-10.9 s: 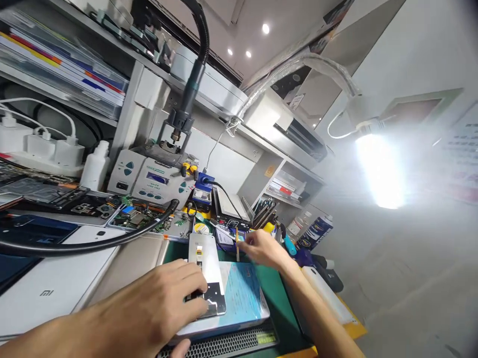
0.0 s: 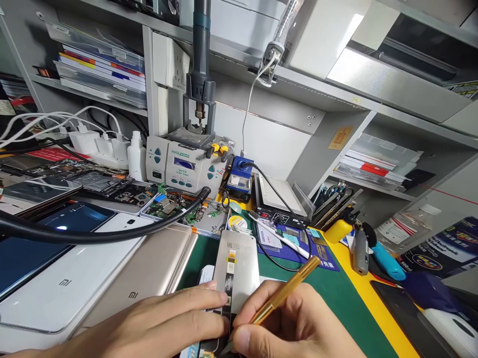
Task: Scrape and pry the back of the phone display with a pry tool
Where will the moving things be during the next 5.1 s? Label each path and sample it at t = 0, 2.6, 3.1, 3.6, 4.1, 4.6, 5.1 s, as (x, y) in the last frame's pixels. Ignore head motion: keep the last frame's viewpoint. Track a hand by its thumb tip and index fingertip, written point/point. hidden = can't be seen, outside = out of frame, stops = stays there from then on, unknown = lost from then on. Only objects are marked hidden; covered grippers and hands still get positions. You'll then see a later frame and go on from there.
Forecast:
gold-handled pry tool: hidden hidden (278, 303) (282, 294) (284, 286) (278, 302) (278, 308)

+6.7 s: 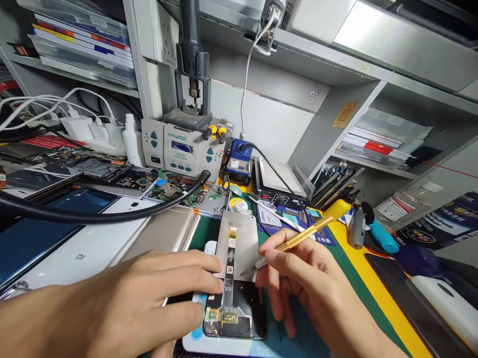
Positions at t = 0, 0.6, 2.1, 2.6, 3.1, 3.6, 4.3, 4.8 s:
gold-handled pry tool: (294, 241) (272, 273) stops
left hand: (177, 312)/(208, 328) (175, 307)/(204, 328) (164, 310)/(195, 332) (166, 313)/(196, 329) (181, 325)/(198, 338) (158, 316)/(190, 333) (158, 315)/(188, 331) outside/(208, 345)
right hand: (251, 245)/(262, 257) (215, 299)/(241, 301) (212, 294)/(242, 305) (210, 287)/(242, 304) (209, 289)/(239, 305) (209, 290)/(239, 303) (211, 284)/(240, 304) (210, 292)/(239, 307)

